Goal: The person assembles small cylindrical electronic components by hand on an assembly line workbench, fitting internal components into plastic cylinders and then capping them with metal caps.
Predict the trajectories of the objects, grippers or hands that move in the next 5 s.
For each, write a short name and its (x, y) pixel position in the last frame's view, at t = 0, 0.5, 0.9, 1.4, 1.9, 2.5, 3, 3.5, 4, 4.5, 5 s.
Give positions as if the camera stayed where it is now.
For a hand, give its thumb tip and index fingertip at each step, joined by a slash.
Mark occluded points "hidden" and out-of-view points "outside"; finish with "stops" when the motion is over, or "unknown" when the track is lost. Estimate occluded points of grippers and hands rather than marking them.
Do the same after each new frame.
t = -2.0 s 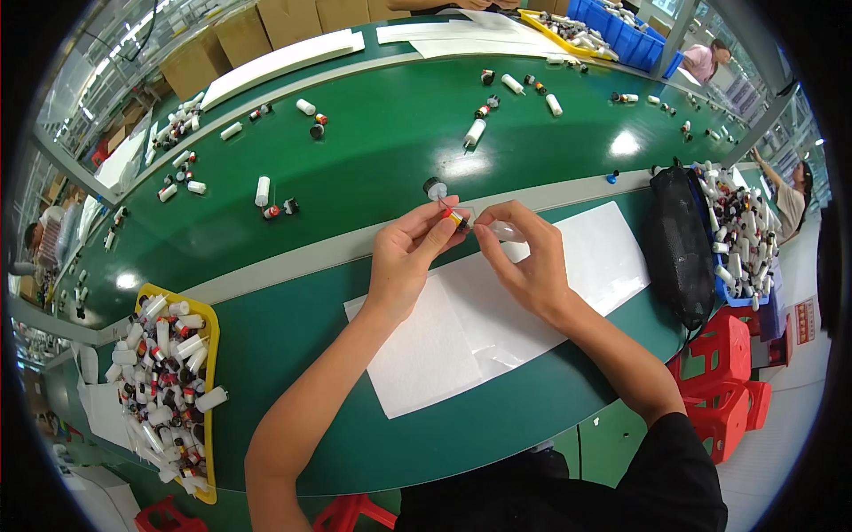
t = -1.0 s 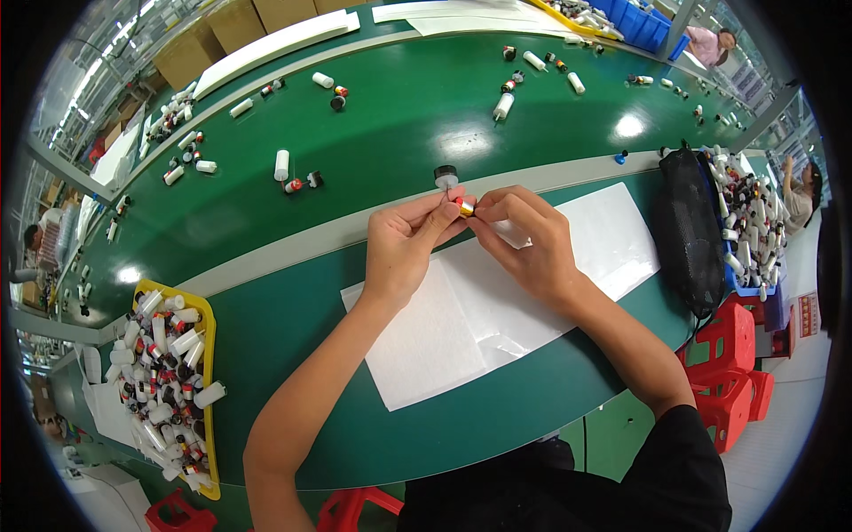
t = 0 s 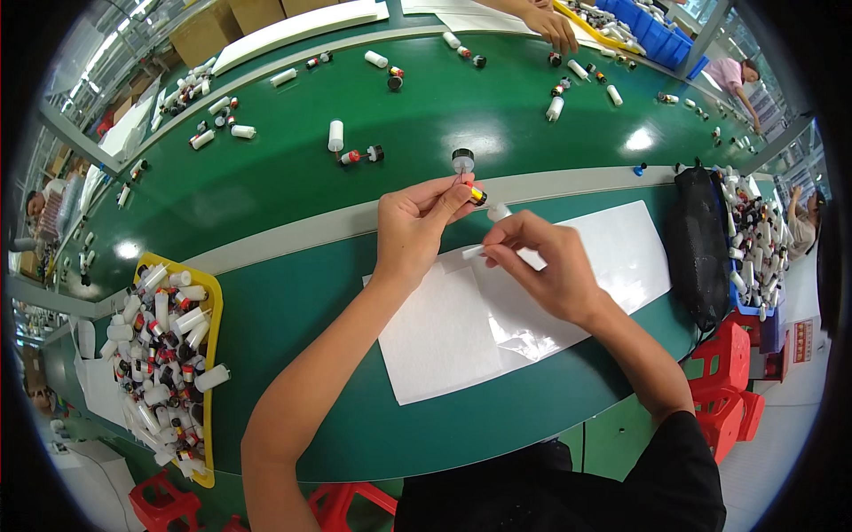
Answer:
wired white cylinder assembly: (478, 197) (476, 196) (450, 201) (477, 199) (740, 145) stops
wired white cylinder assembly: (604, 84) (604, 84) (604, 84) (604, 84) (620, 95) (482, 110) (434, 194) (429, 202) (449, 207) (694, 195) (742, 201)
small white sticker: (473, 253) (475, 206) hidden hidden hidden hidden hidden hidden hidden hidden hidden
left hand: (467, 182)/(472, 171) (469, 185)/(473, 174) (449, 210)/(444, 183) (444, 265)/(446, 221) (470, 349)/(481, 309) (455, 231)/(467, 222) (418, 187)/(433, 175) (422, 197)/(440, 178) (452, 208)/(459, 190) (676, 186)/(675, 183) (716, 193)/(709, 188)
right hand: (496, 248)/(499, 237) (489, 202)/(493, 192) (458, 206)/(462, 203) (478, 198)/(472, 208) (610, 110)/(618, 99) (521, 109)/(509, 100) (451, 236)/(457, 213) (450, 230)/(456, 228) (471, 225)/(476, 215) (693, 206)/(701, 201) (713, 241)/(715, 235)

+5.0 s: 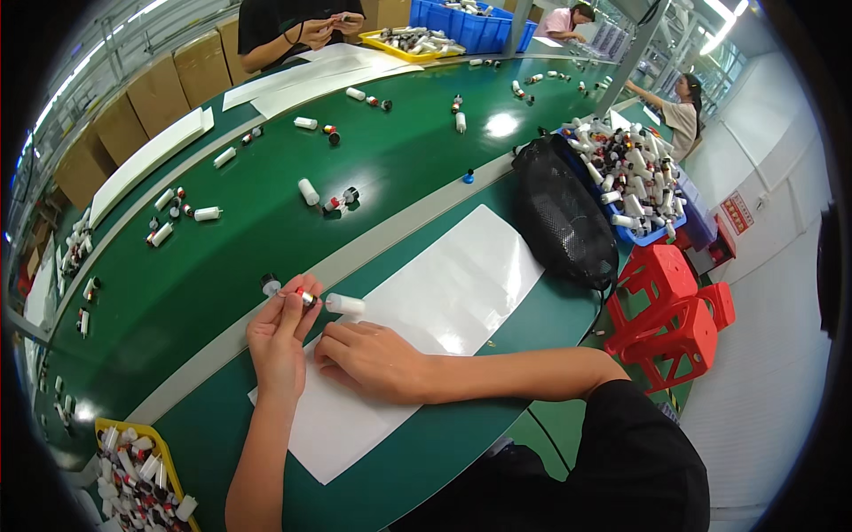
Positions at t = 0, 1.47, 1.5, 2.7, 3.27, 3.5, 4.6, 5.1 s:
wired white cylinder assembly: (309, 298) (307, 331) (305, 327) (529, 104) stops
wired white cylinder assembly: (458, 113) (458, 113) (458, 113) (265, 170) (187, 372) (183, 374) (185, 386) (178, 403)
left hand: (289, 294)/(299, 279) (274, 352)/(272, 316) (273, 347)/(269, 309) (247, 399)/(247, 379) (157, 389)/(162, 358) (159, 392)/(158, 362) (165, 391)/(172, 385) (156, 401)/(166, 396)
right hand: (328, 372)/(327, 361) (263, 349)/(273, 352) (260, 345)/(271, 351) (250, 161)/(253, 156) (188, 424)/(177, 402) (182, 412)/(172, 398) (193, 447)/(184, 439) (166, 430)/(162, 423)

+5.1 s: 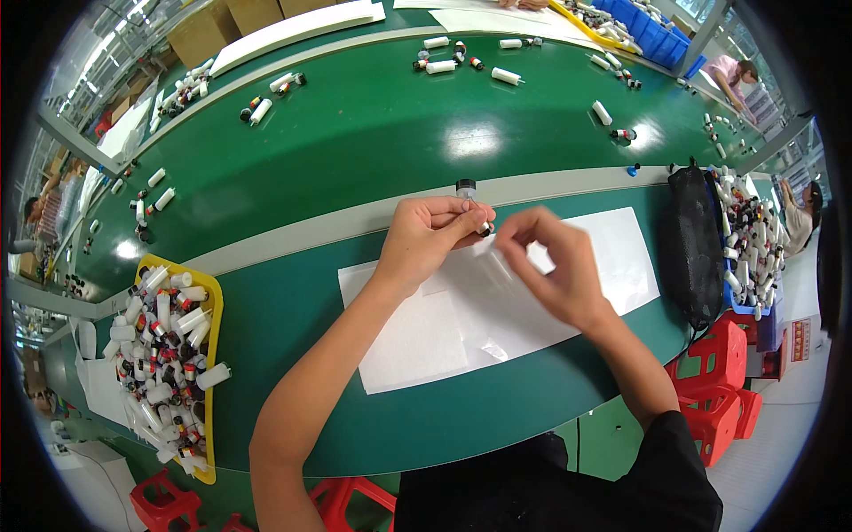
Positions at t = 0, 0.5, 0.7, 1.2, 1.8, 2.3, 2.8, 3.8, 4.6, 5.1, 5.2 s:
wired white cylinder assembly: (486, 229) (449, 240) (451, 238) (508, 188) (663, 86) stops
wired white cylinder assembly: (612, 126) (612, 126) (612, 126) (612, 126) (617, 113) (447, 169) (460, 191) (458, 202) (446, 209) (431, 208) (430, 213)
small white sticker: (485, 247) (450, 241) hidden hidden hidden hidden hidden hidden hidden hidden hidden
small white sticker: hidden hidden hidden hidden hidden hidden hidden hidden (395, 264) (402, 219) hidden
left hand: (480, 210)/(488, 212) (452, 223)/(461, 216) (451, 244)/(462, 213) (476, 243)/(482, 185) (529, 302)/(551, 255) (434, 154)/(455, 153) (445, 177)/(450, 161) (442, 182)/(454, 174) (411, 192)/(424, 183) (397, 201)/(408, 187) (412, 221)/(419, 197)
right hand: (503, 250)/(505, 240) (462, 235)/(464, 231) (466, 232)/(469, 227) (513, 185)/(496, 194) (602, 92)/(609, 83) (468, 170)/(501, 145) (485, 206)/(494, 189) (471, 208)/(476, 190) (415, 266)/(418, 256) (410, 212)/(411, 194) (416, 214)/(422, 174)

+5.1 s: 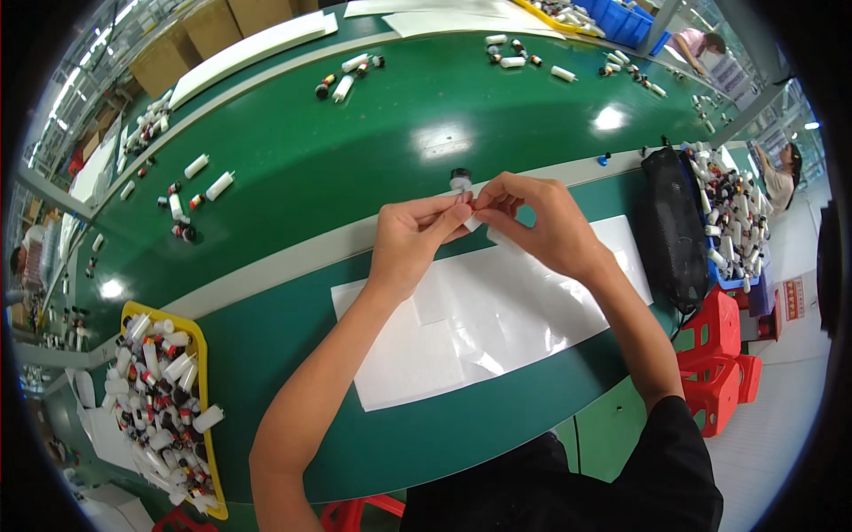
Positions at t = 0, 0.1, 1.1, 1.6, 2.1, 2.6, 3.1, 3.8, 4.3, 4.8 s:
wired white cylinder assembly: (473, 210) (476, 212) (641, 84) stops
wired white cylinder assembly: (507, 61) (507, 61) (507, 61) (543, 78) (435, 196) (426, 200) (432, 207) (425, 218) (431, 218) (439, 217)
left hand: (465, 206)/(468, 192) (478, 224)/(477, 201) (478, 239)/(484, 216) (471, 239)/(478, 223) (415, 195)/(427, 170) (426, 208)/(420, 187) (434, 216)/(427, 190) (417, 202)/(425, 194) (420, 203)/(427, 194) (424, 203)/(431, 195)
right hand: (484, 215)/(483, 198) (490, 216)/(490, 179) (562, 73)/(567, 60) (528, 87)/(531, 90) (448, 232)/(457, 213) (452, 220)/(456, 207) (453, 224)/(456, 213) (447, 282)/(445, 268) (423, 344)/(420, 332) (419, 317)/(426, 308)

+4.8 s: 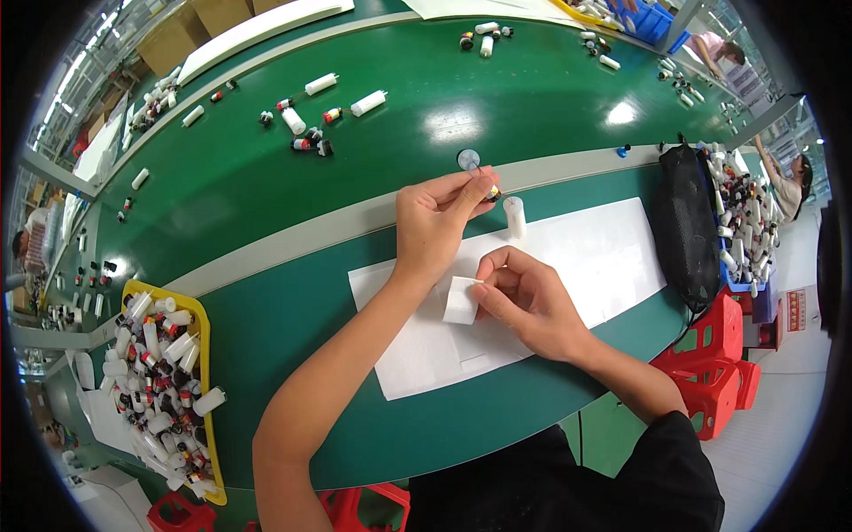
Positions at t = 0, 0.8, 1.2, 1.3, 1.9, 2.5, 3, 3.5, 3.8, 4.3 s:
wired white cylinder assembly: (493, 193) (489, 193) (487, 193) (490, 192) (498, 192) (649, 89) (667, 93) stops
wired white cylinder assembly: (603, 59) (603, 59) (603, 59) (603, 59) (603, 59) (603, 59) (620, 51) (614, 54) (495, 182) (474, 187)
white sticker patch: (462, 301) (491, 273) stops
small white sticker: hidden hidden (503, 224) (501, 200) hidden hidden hidden hidden hidden hidden
left hand: (486, 177)/(489, 170) (484, 177)/(488, 168) (478, 175)/(485, 167) (483, 174)/(490, 168) (509, 207)/(505, 172) (535, 256)/(547, 222) (540, 224)/(540, 200) (533, 224)/(543, 203) (489, 190)/(509, 189) (460, 178)/(468, 160)
right hand: (479, 290)/(483, 282) (494, 257)/(496, 246) (516, 225)/(525, 212) (514, 202)/(520, 190) (521, 187)/(522, 162) (654, 89)/(659, 85) (608, 57)/(610, 52) (605, 24)/(594, 25) (503, 159)/(496, 136) (497, 203)/(506, 184)

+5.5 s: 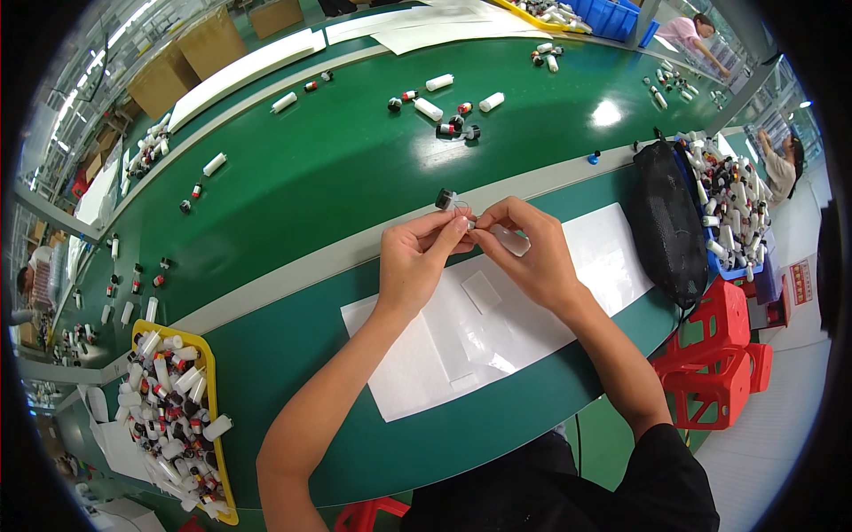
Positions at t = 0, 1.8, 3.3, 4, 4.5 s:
wired white cylinder assembly: (469, 225) (493, 213) (674, 104) stops
wired white cylinder assembly: (482, 104) (482, 104) (530, 145) (537, 206) (535, 215)
left hand: (461, 216)/(468, 207) (481, 214)/(487, 205) (534, 223)/(544, 223) (512, 210)/(503, 183) (508, 209)/(512, 198)
right hand: (480, 238)/(488, 226) (499, 216)/(497, 205) (539, 150)/(538, 168) (541, 216)/(547, 210) (535, 228)/(544, 220)

